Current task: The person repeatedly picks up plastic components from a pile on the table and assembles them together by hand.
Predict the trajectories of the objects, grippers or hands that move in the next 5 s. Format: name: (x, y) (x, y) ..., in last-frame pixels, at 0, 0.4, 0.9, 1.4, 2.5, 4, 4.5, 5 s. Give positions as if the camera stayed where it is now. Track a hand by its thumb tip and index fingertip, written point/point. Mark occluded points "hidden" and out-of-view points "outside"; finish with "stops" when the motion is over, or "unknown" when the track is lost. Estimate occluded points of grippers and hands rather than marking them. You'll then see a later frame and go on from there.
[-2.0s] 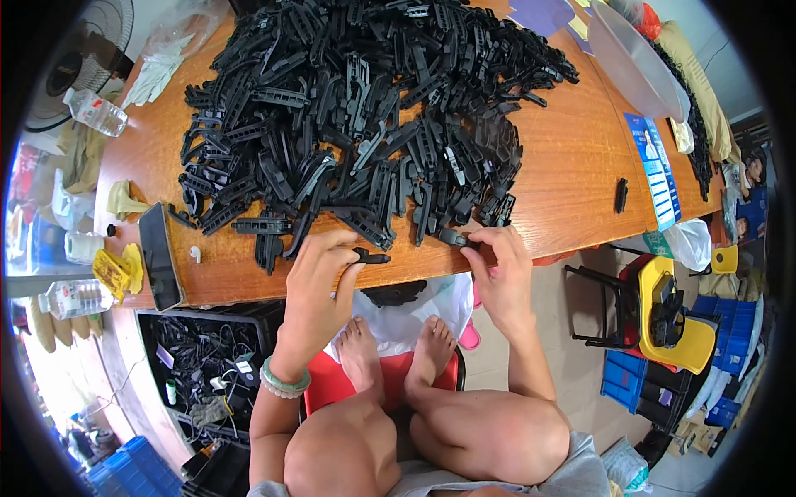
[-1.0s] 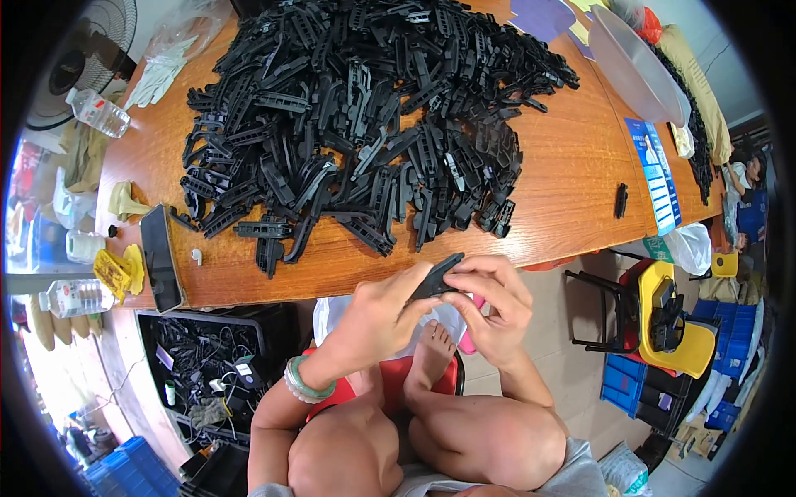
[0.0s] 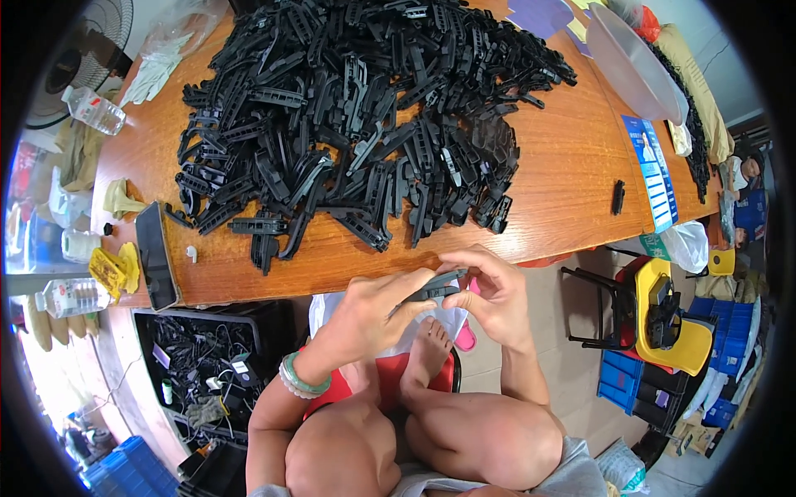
long black plastic lever: (361, 229) (361, 229) (360, 239) (397, 249) (420, 287) (436, 290) (429, 286) (424, 285)
short black plastic clip: (484, 211) (484, 211) (490, 203) (436, 284) (438, 296) (447, 297) (440, 293) (435, 290)
left hand: (427, 306)/(429, 272) (422, 312)/(427, 277) (372, 251)/(364, 243) (386, 260)/(388, 249) (427, 312)/(423, 271) (435, 313)/(428, 276) (425, 304)/(426, 271) (425, 308)/(425, 278)
right hand: (440, 297)/(443, 269) (437, 301)/(440, 280) (483, 214)/(471, 193) (449, 281)/(450, 257) (432, 316)/(438, 256) (440, 301)/(443, 268) (437, 300)/(438, 272) (434, 298)/(433, 273)

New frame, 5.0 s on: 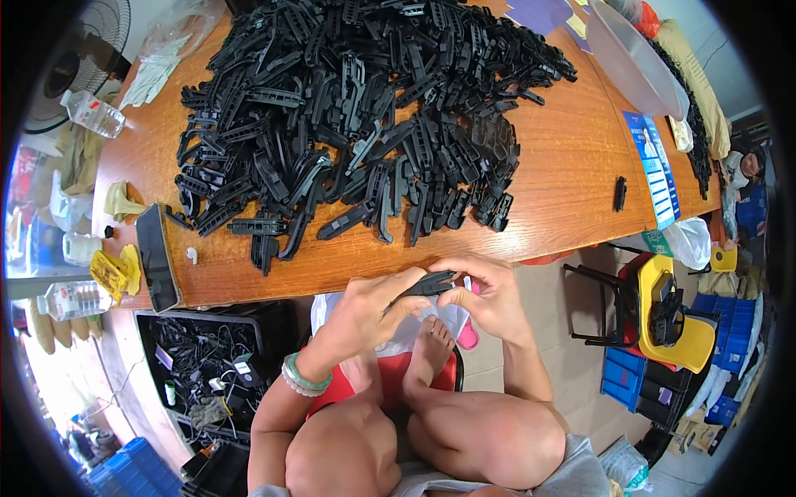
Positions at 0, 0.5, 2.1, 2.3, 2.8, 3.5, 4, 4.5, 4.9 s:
long black plastic lever: (345, 222) (349, 218) (436, 278) (444, 293) (438, 289) (426, 289) hidden hidden hidden
short black plastic clip: (501, 212) (501, 212) (450, 291) (459, 305) (452, 297) (441, 293) hidden hidden hidden
long black plastic lever: (383, 212) (383, 212) (383, 212) (383, 212) (383, 212) (383, 212) (380, 207) (393, 224) (431, 256)
short black plastic clip: hidden hidden (488, 204) (488, 204) (488, 204) (488, 204) (487, 207) (511, 212) (446, 280)
left hand: (426, 308)/(426, 277) (345, 227)/(342, 212) (442, 306)/(434, 266) (446, 318)/(443, 278) (441, 311)/(438, 274) (426, 303)/(428, 270) (379, 220)/(365, 223) (382, 240)/(381, 231) (419, 263)/(426, 253)
right hand: (435, 297)/(435, 272) (494, 239)/(490, 225) (447, 297)/(460, 261) (449, 318)/(454, 264) (446, 301)/(452, 267) (439, 300)/(444, 276) (494, 217)/(492, 202) (500, 223)/(505, 207) (452, 290)/(444, 264)

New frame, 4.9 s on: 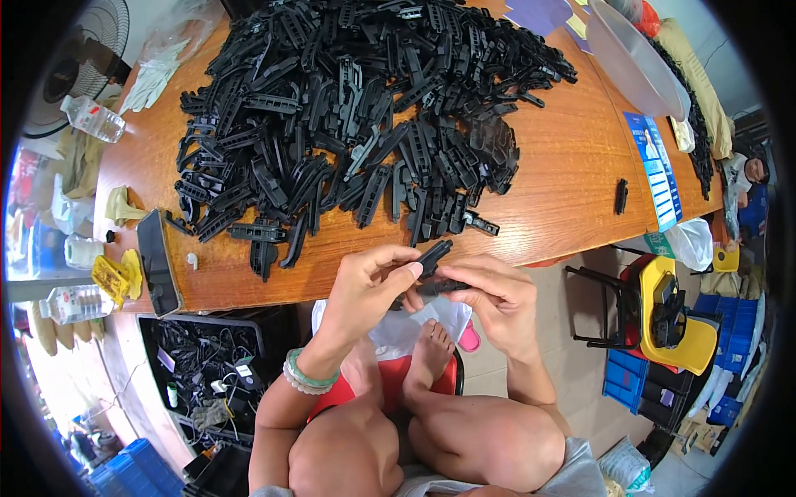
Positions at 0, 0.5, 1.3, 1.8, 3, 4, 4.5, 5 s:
long black plastic lever: (427, 262) (433, 263) (423, 282) (435, 293) (438, 297) (433, 293) hidden hidden
short black plastic clip: (442, 287) (431, 282) (439, 289) (447, 305) (450, 305) (446, 298) hidden hidden
long black plastic lever: (372, 196) (372, 196) (372, 196) (372, 196) (372, 196) (372, 196) (370, 188) (436, 277)
short black plastic clip: (481, 225) (481, 225) (481, 225) (481, 225) (481, 225) (481, 225) (483, 227) (451, 286)
left hand: (416, 269)/(423, 258) (423, 271)/(432, 255) (430, 303)/(424, 262) (435, 321)/(431, 275) (436, 321)/(428, 281) (425, 308)/(422, 276) (373, 199)/(363, 178) (415, 280)/(427, 267)
right hand: (449, 295)/(440, 270) (447, 285)/(442, 262) (445, 288)/(450, 258) (444, 313)/(444, 269) (450, 306)/(446, 275) (445, 302)/(443, 282) (492, 228)/(495, 215) (445, 289)/(450, 273)

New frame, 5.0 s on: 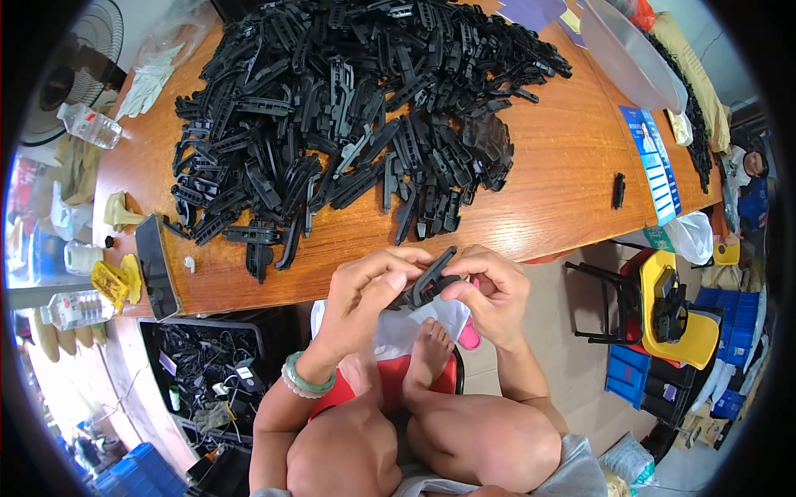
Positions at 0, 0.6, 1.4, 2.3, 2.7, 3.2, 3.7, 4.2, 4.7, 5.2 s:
long black plastic lever: (429, 276) (432, 270) (438, 290) hidden hidden hidden hidden hidden hidden hidden
long black plastic lever: (405, 215) (405, 215) (405, 215) (407, 228) (402, 236) (428, 263) (427, 279) (431, 280) (428, 280) hidden
short black plastic clip: hidden hidden hidden (463, 205) (470, 211) (443, 282) (446, 290) (447, 285) (446, 284) hidden
left hand: (409, 279)/(420, 266) (439, 298)/(435, 260) (442, 314)/(430, 275) (389, 243)/(408, 223) (378, 239)/(385, 223) (421, 269)/(425, 260) (429, 303)/(432, 262) (436, 305)/(434, 268) (435, 301)/(431, 263) (380, 202)/(393, 189)
right hand: (439, 288)/(443, 271) (449, 277)/(458, 272) (446, 292)/(452, 265) (465, 223)/(456, 206) (480, 219)/(483, 205) (441, 287)/(447, 271) (439, 292)/(457, 258) (438, 290)/(450, 254) (448, 286)/(451, 261) (445, 229)/(454, 225)

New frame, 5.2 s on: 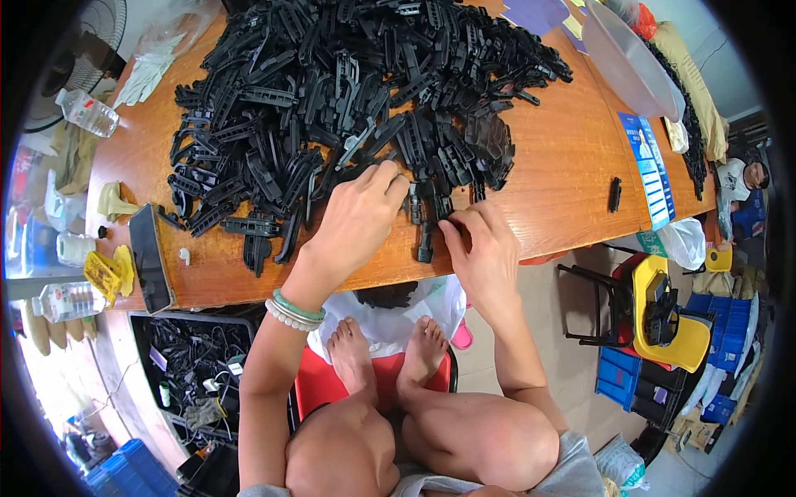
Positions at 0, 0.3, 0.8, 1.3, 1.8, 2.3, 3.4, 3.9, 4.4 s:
long black plastic lever: (388, 171) (396, 192) (417, 239) (427, 257) (440, 267) (440, 280) hidden hidden hidden
short black plastic clip: (448, 217) (467, 219) (458, 262) (445, 266) (453, 281) (456, 290) hidden hidden hidden
long black plastic lever: hidden hidden (363, 192) (363, 192) (363, 192) (363, 192) hidden (353, 228) (407, 248)
short black plastic clip: (425, 242) (425, 242) (425, 242) (425, 242) (425, 242) (425, 242) (425, 242) (437, 242) (430, 266)
left hand: (385, 195)/(399, 182) (388, 201)/(382, 188) (400, 240)/(414, 243) (432, 277)/(433, 245) (437, 299)/(432, 253) (447, 309)/(436, 264) (390, 231)/(379, 212) (353, 228)/(340, 229) (397, 246)/(402, 244)
right hand: (450, 224)/(459, 220) (459, 226)/(473, 203) (461, 265)/(456, 230) (447, 271)/(448, 258) (452, 279)/(460, 270) (454, 285)/(457, 247) (433, 282)/(431, 269) (440, 246)/(447, 229) (445, 270)/(432, 253)

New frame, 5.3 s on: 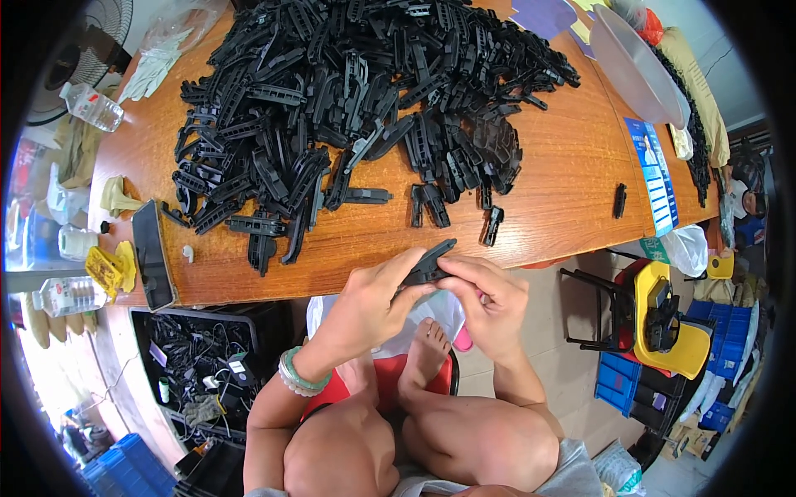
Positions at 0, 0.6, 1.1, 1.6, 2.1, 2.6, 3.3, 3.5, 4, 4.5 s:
long black plastic lever: (427, 263) (434, 286) (430, 285) hidden hidden hidden hidden hidden hidden hidden
short black plastic clip: (435, 276) (454, 290) (448, 291) hidden hidden hidden hidden hidden hidden hidden
long black plastic lever: (364, 196) (364, 196) (364, 196) (364, 196) (366, 201) (427, 248) (430, 280) stops
short black plastic clip: (437, 207) (437, 207) (437, 207) (437, 207) (461, 206) (429, 264) (446, 288) stops
left hand: (424, 288)/(426, 247) (434, 306)/(433, 268) (431, 302)/(435, 269) (376, 218)/(378, 195) (364, 202)/(360, 201) (411, 255)/(425, 244) (431, 302)/(432, 261) stops
right hand: (439, 287)/(443, 258) (437, 300)/(448, 259) (439, 291)/(447, 262) (437, 268)/(445, 251) (459, 223)/(468, 210) (444, 275)/(440, 264) (436, 300)/(446, 254) (438, 298)/(447, 254) (435, 304)/(445, 257) (438, 291)/(446, 260)

